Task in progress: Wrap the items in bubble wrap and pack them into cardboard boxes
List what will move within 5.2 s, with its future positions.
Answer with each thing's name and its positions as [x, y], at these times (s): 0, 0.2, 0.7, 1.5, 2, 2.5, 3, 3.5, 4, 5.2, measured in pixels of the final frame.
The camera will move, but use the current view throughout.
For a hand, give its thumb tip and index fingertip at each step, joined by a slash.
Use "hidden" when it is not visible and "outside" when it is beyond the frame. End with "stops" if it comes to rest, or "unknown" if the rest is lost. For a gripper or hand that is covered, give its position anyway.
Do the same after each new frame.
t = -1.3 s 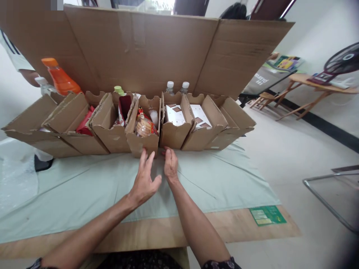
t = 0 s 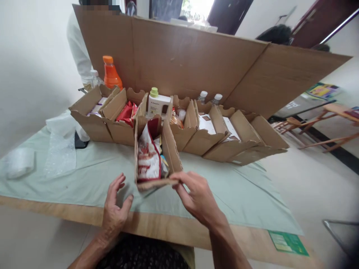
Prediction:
cardboard box with white and red pouch: [155, 153] [182, 201] [196, 185] [206, 155] [201, 153] [196, 155] stops
bubble wrap strip: [61, 155] [61, 155] [61, 155] [61, 155] [60, 154] [119, 177] [161, 192] [158, 190] [160, 189] [146, 191]
left hand: [129, 193]/[125, 177] [132, 196]/[121, 173] [160, 188]/[158, 174] [161, 192]/[161, 171] [73, 172]/[76, 168] [147, 193]/[150, 191] [140, 189]/[144, 184] [137, 190]/[140, 184] [138, 191]/[141, 185] [135, 227]/[140, 208]
right hand: [178, 179]/[169, 180] [232, 206]/[228, 193] [207, 211]/[213, 194] [203, 182]/[205, 181] [202, 181]/[206, 180] [208, 182]/[214, 175] [190, 200]/[189, 192] [183, 194]/[183, 188] [193, 203]/[188, 196] [159, 218]/[151, 214]

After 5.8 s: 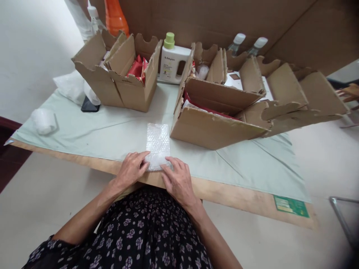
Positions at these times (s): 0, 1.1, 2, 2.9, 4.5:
bubble wrap strip: [158, 148] [157, 148] [157, 153] [188, 163] [222, 97]
left hand: [145, 161]/[150, 153] [148, 159]/[149, 153] [148, 155]/[151, 148] [167, 158]/[168, 136] [202, 115]/[216, 85]
right hand: [165, 172]/[158, 165] [163, 166]/[159, 161] [162, 162]/[161, 154] [199, 169]/[199, 167] [251, 107]/[250, 104]

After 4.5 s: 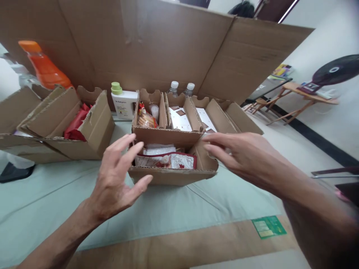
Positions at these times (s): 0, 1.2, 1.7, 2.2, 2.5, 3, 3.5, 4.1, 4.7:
cardboard box with white and red pouch: [171, 158] [167, 185] [176, 210] [104, 209] [108, 207] [100, 209] [76, 198] [79, 180] [102, 151]
bubble wrap strip: [158, 151] [157, 174] [166, 196] [109, 187] [109, 187] [100, 188] [78, 184] [78, 179] [99, 154]
left hand: [146, 171]/[146, 143] [134, 217]/[125, 185] [134, 233]/[126, 196] [97, 231]/[86, 210] [93, 236]/[84, 211] [92, 242]/[80, 216] [90, 250]/[71, 227] [103, 251]/[76, 224] [122, 210]/[104, 187]
right hand: [193, 146]/[193, 141] [193, 222]/[194, 200] [200, 247]/[203, 217] [147, 228]/[152, 192] [155, 225]/[163, 191] [146, 220]/[154, 187] [127, 177]/[136, 150] [122, 162]/[127, 141] [137, 164]/[134, 156]

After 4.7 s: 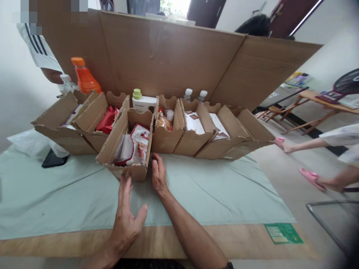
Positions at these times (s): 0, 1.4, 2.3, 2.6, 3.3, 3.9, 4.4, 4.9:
cardboard box with white and red pouch: [130, 146] [137, 121] stops
cardboard box with red snack bags: [104, 122] [94, 129] [175, 201] [173, 192] [176, 157] [173, 158] stops
bubble wrap strip: [125, 149] [134, 120] stops
bubble wrap strip: [29, 144] [29, 144] [29, 144] [29, 144] [29, 144] [29, 144] [29, 144] [74, 177]
left hand: [142, 199]/[129, 176] [100, 208]/[95, 195] [134, 219]/[125, 194] [138, 211]/[130, 190] [148, 184]/[138, 166] [145, 186]/[135, 165] [47, 158]/[41, 152] unknown
right hand: [154, 161]/[151, 154] [107, 142]/[103, 143] [208, 226]/[201, 200] [189, 209]/[189, 200] [190, 181]/[188, 179] [186, 185]/[188, 176] [195, 195]/[195, 188] [196, 195]/[194, 190]

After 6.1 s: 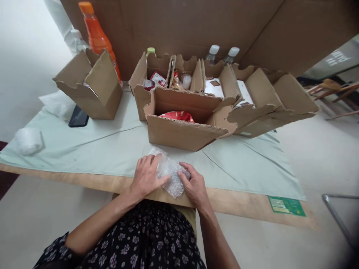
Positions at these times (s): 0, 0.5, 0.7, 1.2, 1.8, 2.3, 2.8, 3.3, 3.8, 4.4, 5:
bubble wrap strip: [169, 173] [177, 176] [176, 176] [178, 181] [171, 162] [173, 164] [158, 174] [142, 171] [139, 160] [143, 166] [141, 170]
left hand: [163, 172]/[161, 158] [165, 171]/[161, 156] [159, 166]/[163, 160] [164, 169]/[166, 164] [130, 159]/[135, 148] [153, 166]/[156, 155] [134, 156]/[134, 153] [136, 193]/[140, 175] [134, 176]/[137, 164] [135, 180]/[140, 174] [135, 174]/[140, 169]
right hand: [180, 171]/[178, 164] [187, 168]/[181, 162] [187, 170]/[181, 164] [183, 175]/[176, 170] [200, 160]/[197, 156] [214, 172]/[210, 166] [184, 178]/[182, 172] [157, 187]/[152, 186] [157, 187]/[148, 179] [150, 179]/[146, 174] [148, 180]/[143, 175]

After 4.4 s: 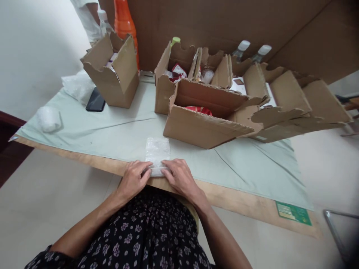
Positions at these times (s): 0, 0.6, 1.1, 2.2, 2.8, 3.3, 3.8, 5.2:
cardboard box with red snack bags: [209, 117] [209, 117] [209, 117] [209, 117] [209, 117] [208, 122] [187, 134] [141, 110]
bubble wrap strip: [158, 157] [155, 161] [151, 168] [245, 110] [227, 118] [229, 127] [209, 139] [141, 129]
left hand: [149, 169]/[153, 165] [149, 164]/[154, 160] [148, 169]/[144, 157] [163, 161]/[168, 158] [161, 160]/[167, 155] [186, 136]/[179, 120] [156, 142]/[149, 126] [119, 129]/[126, 124]
right hand: [164, 170]/[159, 165] [162, 171]/[157, 165] [159, 170]/[154, 167] [245, 104]/[248, 108] [260, 109]/[250, 109] [227, 147]/[224, 151] [204, 158]/[200, 153] [146, 153]/[154, 131]

